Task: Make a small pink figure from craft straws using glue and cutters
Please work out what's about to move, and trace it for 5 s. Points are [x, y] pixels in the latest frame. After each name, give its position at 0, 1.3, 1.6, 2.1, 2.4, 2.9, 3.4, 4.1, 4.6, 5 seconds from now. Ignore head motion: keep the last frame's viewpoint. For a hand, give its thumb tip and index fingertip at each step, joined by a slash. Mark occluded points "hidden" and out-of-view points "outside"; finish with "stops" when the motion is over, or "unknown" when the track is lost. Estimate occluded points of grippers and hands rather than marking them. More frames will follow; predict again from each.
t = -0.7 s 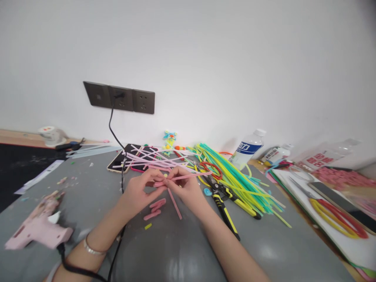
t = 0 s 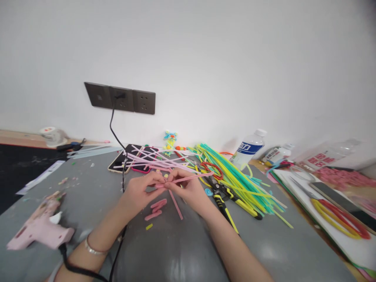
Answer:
long pink craft straw with a bent end: [182, 179] [181, 176] [181, 177] [183, 177] [182, 177] [181, 177] [185, 179] [182, 187] [180, 190] [183, 177]
left hand: [165, 185]/[163, 184] [162, 184]/[166, 183] [161, 184]/[167, 184] [163, 185]/[169, 184] [162, 185]/[168, 184] [165, 185]/[160, 189] [166, 181]/[167, 187] [166, 179]/[162, 187] [164, 176]/[159, 181] [168, 183]/[167, 182]
right hand: [164, 183]/[169, 186] [169, 178]/[171, 181] [168, 179]/[172, 183] [169, 179]/[172, 185] [169, 179]/[172, 185] [175, 178]/[173, 180] [170, 180]/[168, 181] [166, 184]/[168, 187] [165, 186]/[164, 184] [169, 179]/[171, 182]

